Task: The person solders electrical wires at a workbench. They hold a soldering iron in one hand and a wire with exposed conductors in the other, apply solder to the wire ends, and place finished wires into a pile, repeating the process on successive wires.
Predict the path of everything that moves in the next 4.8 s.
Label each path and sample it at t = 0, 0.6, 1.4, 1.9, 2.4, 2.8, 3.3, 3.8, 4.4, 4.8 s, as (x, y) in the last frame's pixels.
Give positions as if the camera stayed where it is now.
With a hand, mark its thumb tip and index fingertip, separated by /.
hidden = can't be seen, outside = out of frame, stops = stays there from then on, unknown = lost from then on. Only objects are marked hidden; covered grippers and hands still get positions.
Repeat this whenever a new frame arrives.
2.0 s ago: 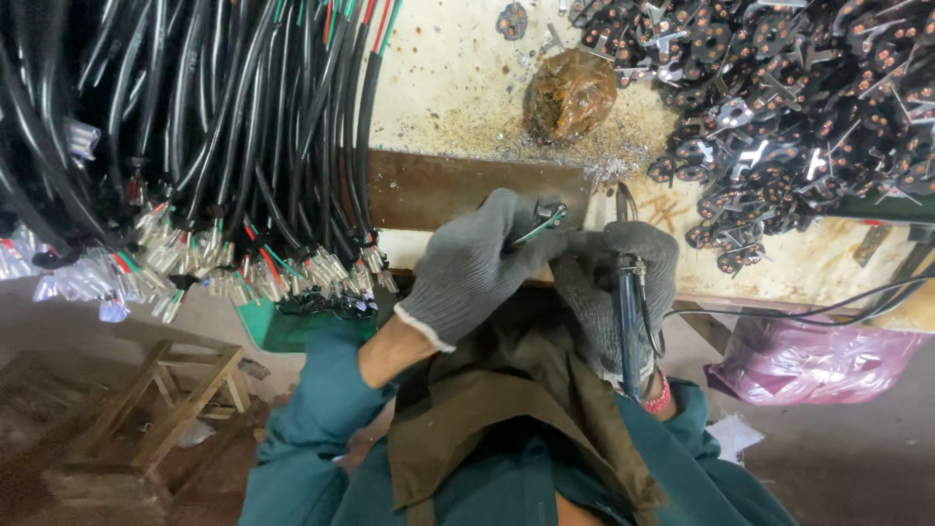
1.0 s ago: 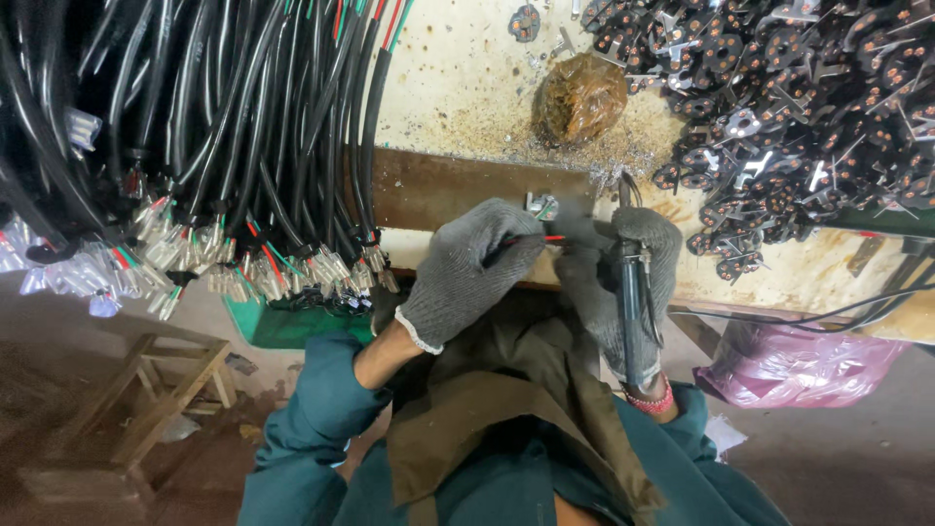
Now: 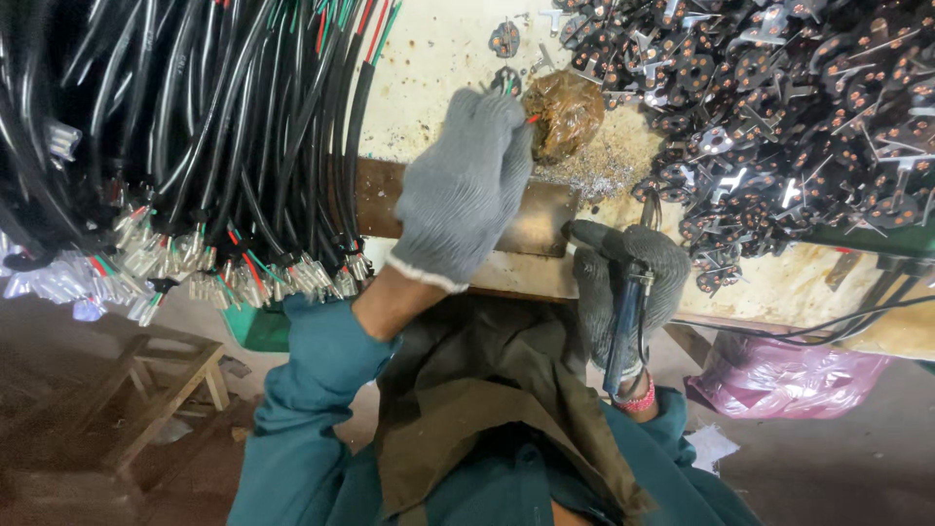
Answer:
soldering iron: (631, 300) (594, 300) (594, 300) (595, 298) (601, 329) (576, 343) (586, 342) (576, 344) (690, 314) (693, 298)
black cable with red and green wires: (526, 120) (532, 257) (532, 239) (533, 238) (531, 238) hidden hidden hidden hidden (489, 229)
round black contact disc: (507, 82) (540, 232) (546, 239) (546, 239) (536, 231) hidden hidden hidden hidden (496, 224)
left hand: (525, 138)/(515, 121) (521, 261)/(522, 240) (529, 248)/(526, 228) (528, 257)/(525, 228) (530, 249)/(529, 225) (528, 259)/(533, 237) (530, 263)/(531, 234) (529, 265)/(532, 234) (522, 252)/(522, 230) (489, 234)/(487, 225)
right hand: (590, 254)/(637, 242) (543, 257)/(559, 230) (539, 259)/(548, 227) (539, 258)/(579, 231) (560, 299)/(572, 290) (542, 328)/(553, 299) (556, 292)/(573, 291) (545, 311)/(556, 298) (667, 331)/(705, 276) (659, 237)/(709, 238)

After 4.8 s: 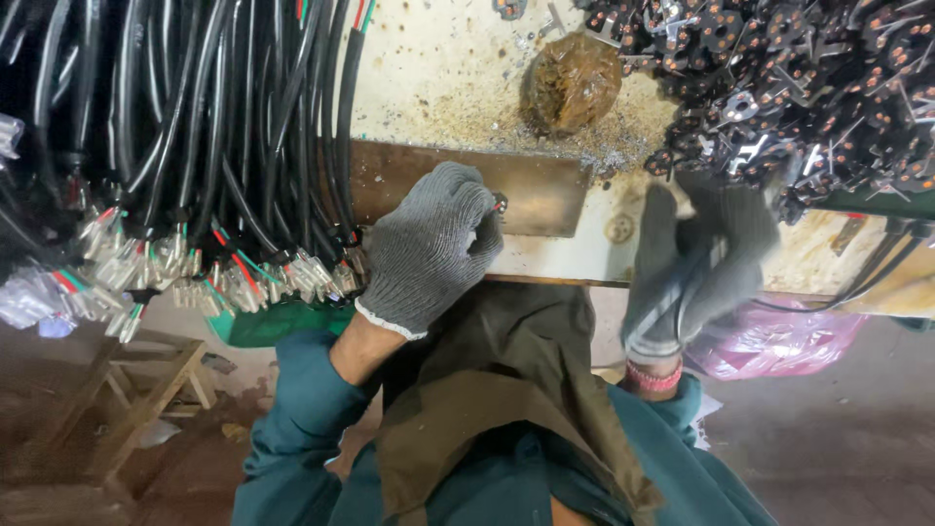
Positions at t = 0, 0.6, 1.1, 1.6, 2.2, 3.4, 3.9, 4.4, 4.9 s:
soldering iron: (704, 270) (604, 265) (649, 253) (599, 292) (602, 280) (628, 254) (622, 283) (656, 305) (629, 330)
round black contact disc: hidden hidden (551, 203) (548, 208) (562, 184) stops
left hand: (492, 215)/(491, 205) (494, 210)/(484, 207) (493, 207)/(481, 205) (492, 220)/(486, 212) (518, 244)/(521, 221) (52, 142)/(25, 46) (500, 244)/(525, 228) (464, 306)/(480, 300) (568, 322)/(564, 296)
right hand: (667, 209)/(719, 208) (561, 218)/(584, 200) (586, 212)/(617, 191) (579, 241)/(569, 219) (550, 241)/(573, 226) (597, 209)/(623, 193) (585, 212)/(582, 189) (638, 242)/(626, 229) (577, 272)/(561, 255)

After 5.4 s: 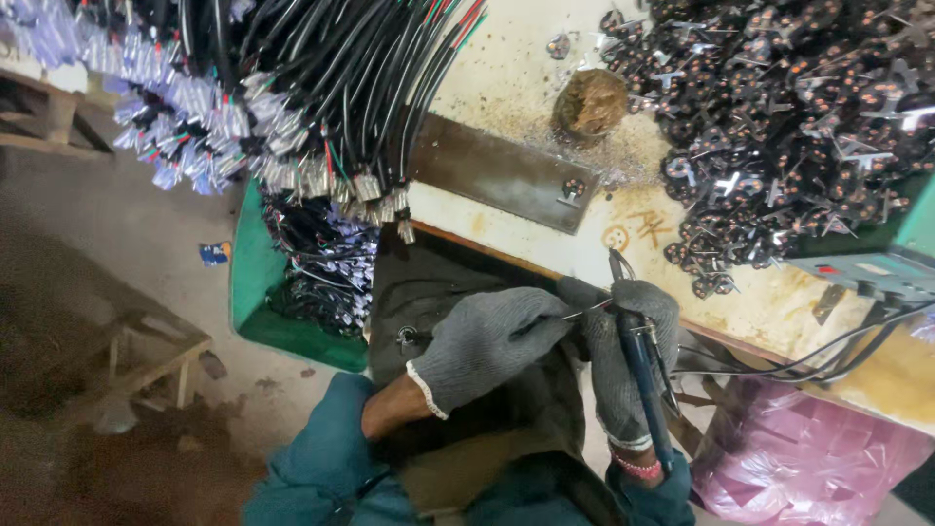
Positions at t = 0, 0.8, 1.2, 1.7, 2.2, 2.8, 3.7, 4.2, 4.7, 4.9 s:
soldering iron: (640, 358) (606, 322) (603, 327) (606, 326) (599, 327) (620, 317) (599, 284) (581, 263) (595, 329) (595, 330)
black cable with red and green wires: (538, 321) (510, 278) (526, 264) (525, 262) (527, 270) (538, 278) (543, 157) (519, 216) (533, 224) (533, 223)
round black contact disc: (573, 188) (573, 188) (573, 188) (573, 188) (573, 188) (573, 188) (572, 201) (545, 183) (547, 194) (548, 193)
left hand: (563, 330)/(562, 313) (517, 285)/(521, 265) (515, 273)/(534, 244) (522, 279)/(522, 255) (520, 277)/(529, 269) (538, 286)/(539, 274) (565, 156)/(552, 148) (527, 226)/(526, 213) (538, 232)/(537, 215) (536, 237)/(538, 214)
right hand: (589, 308)/(588, 300) (550, 288)/(581, 268) (543, 288)/(563, 270) (556, 268)/(583, 250) (546, 302)/(585, 271) (558, 290)/(573, 272) (559, 238)/(589, 215) (540, 246)/(573, 220) (578, 299)/(579, 289) (578, 301)/(581, 291)

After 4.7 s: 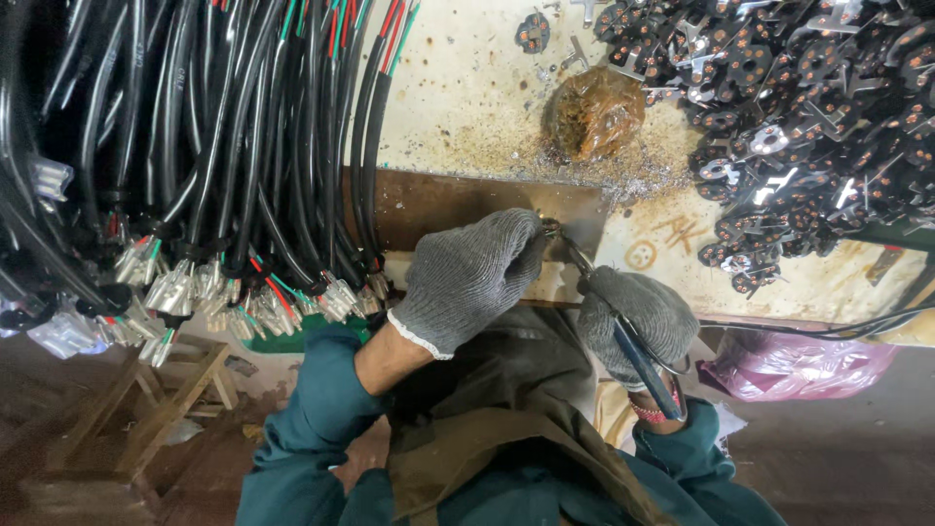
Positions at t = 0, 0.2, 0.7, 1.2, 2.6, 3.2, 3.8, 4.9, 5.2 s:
soldering iron: (621, 324) (620, 325) (622, 331) (612, 338) (610, 329) (649, 313) (601, 342) (612, 340) (608, 348)
black cable with red and green wires: (532, 238) (531, 238) (533, 244) hidden hidden (543, 236) (541, 233) (515, 268) (532, 281)
round black contact disc: (548, 226) (549, 227) (549, 231) (548, 230) (552, 230) (552, 233) (552, 233) (537, 266) (534, 266)
left hand: (539, 247)/(534, 226) (538, 255)/(535, 225) (539, 260)/(538, 230) (545, 268)/(540, 240) (543, 267)/(544, 234) (547, 252)/(540, 236) (547, 231)/(524, 238) (529, 295)/(523, 282) (521, 316)/(541, 288)
right hand: (594, 291)/(594, 281) (595, 292)/(596, 282) (596, 293)/(593, 286) (573, 312)/(582, 294) (580, 290)/(583, 278) (613, 314)/(638, 275) (551, 303)/(553, 293) (558, 296)/(566, 275) (569, 324)/(570, 300)

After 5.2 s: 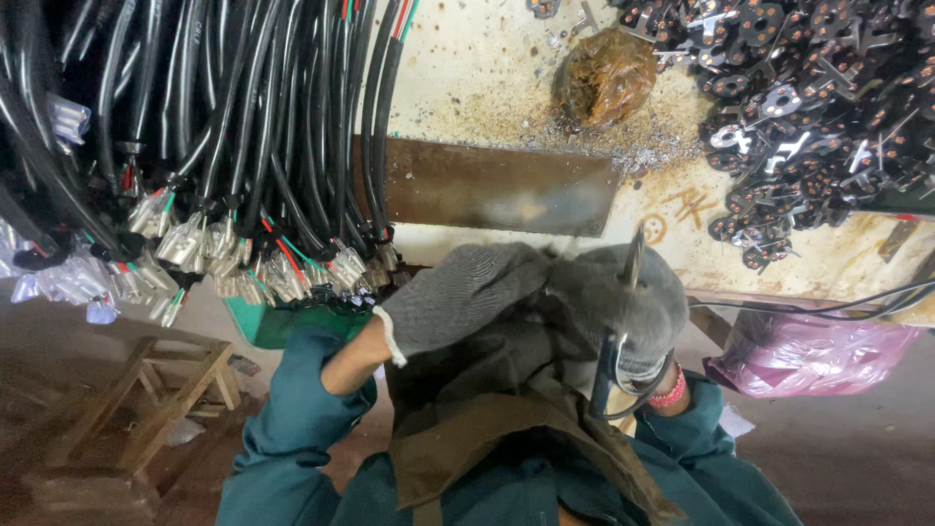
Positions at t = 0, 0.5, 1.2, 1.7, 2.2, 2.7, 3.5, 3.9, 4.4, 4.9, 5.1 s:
soldering iron: (617, 329) (628, 297) (624, 294) (639, 308) (703, 298) (672, 295) (649, 284) (624, 276) stops
black cable with red and green wires: (541, 260) (528, 266) (538, 269) (548, 269) (534, 256) (565, 239) (542, 235) (560, 245) (580, 263) (558, 224) (559, 222)
round black contact disc: (544, 235) (539, 232) (541, 228) (552, 222) (538, 207) (560, 191) (542, 190) (566, 213) stops
left hand: (530, 292)/(550, 265) (537, 273)/(529, 259) (544, 282)/(542, 267) (555, 279)/(548, 263) (548, 268)/(543, 255) (573, 241)/(564, 233) (542, 240)/(535, 232) (547, 253)/(555, 233) (574, 270)/(577, 247) (555, 247)/(548, 224) (553, 252)/(554, 218)
right hand: (578, 305)/(578, 280) (555, 271)/(566, 248) (581, 281)/(607, 251) (590, 258)/(624, 249) (622, 249)/(688, 225) (640, 243)/(677, 235) (595, 232)/(622, 212) (576, 237)/(587, 205) (580, 248)/(594, 211) (563, 255)/(578, 207) (563, 256)/(578, 207)

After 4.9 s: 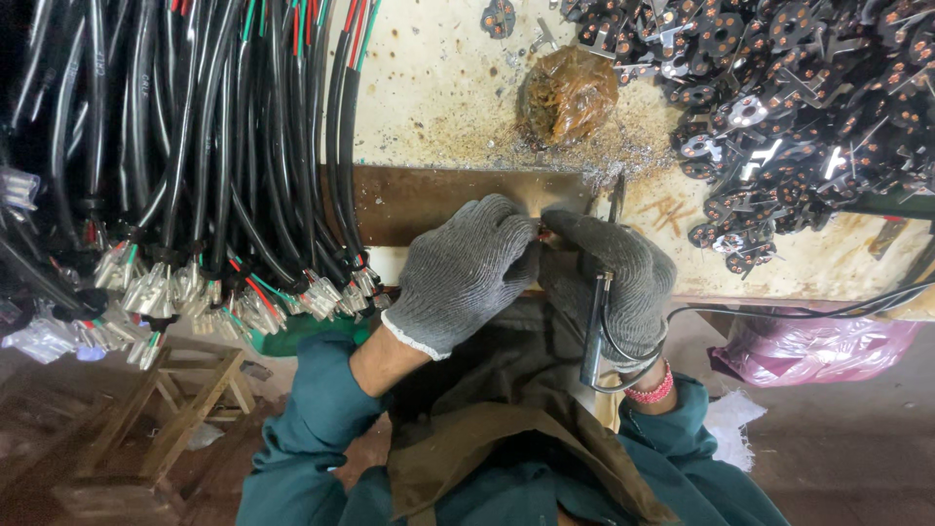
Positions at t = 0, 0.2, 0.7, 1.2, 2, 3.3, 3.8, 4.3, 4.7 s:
soldering iron: (602, 289) (602, 288) (622, 324) (597, 341) (599, 335) (695, 386) (676, 327) (592, 259) (641, 289)
black cable with red and green wires: (536, 234) (536, 233) (538, 234) hidden hidden (486, 235) (504, 228) (506, 216) (500, 225)
round black contact disc: (545, 229) (545, 228) (543, 227) hidden hidden (492, 231) (512, 222) (513, 209) (507, 220)
round black contact disc: hidden hidden hidden hidden hidden hidden (638, 239) (555, 200) (563, 215)
left hand: (534, 257)/(526, 235) (533, 263)/(530, 229) (534, 245)/(529, 232) (538, 271)/(541, 238) (537, 269)/(536, 239) (493, 244)/(484, 243) (496, 241)/(498, 232) (502, 231)/(501, 219) (499, 237)/(498, 226)
right hand: (543, 265)/(555, 217) (543, 266)/(555, 217) (591, 288)/(587, 282) (559, 321)/(574, 301) (569, 317)/(582, 306) (623, 297)/(619, 278) (642, 265)/(651, 248) (550, 231)/(573, 200) (580, 236)/(632, 212)

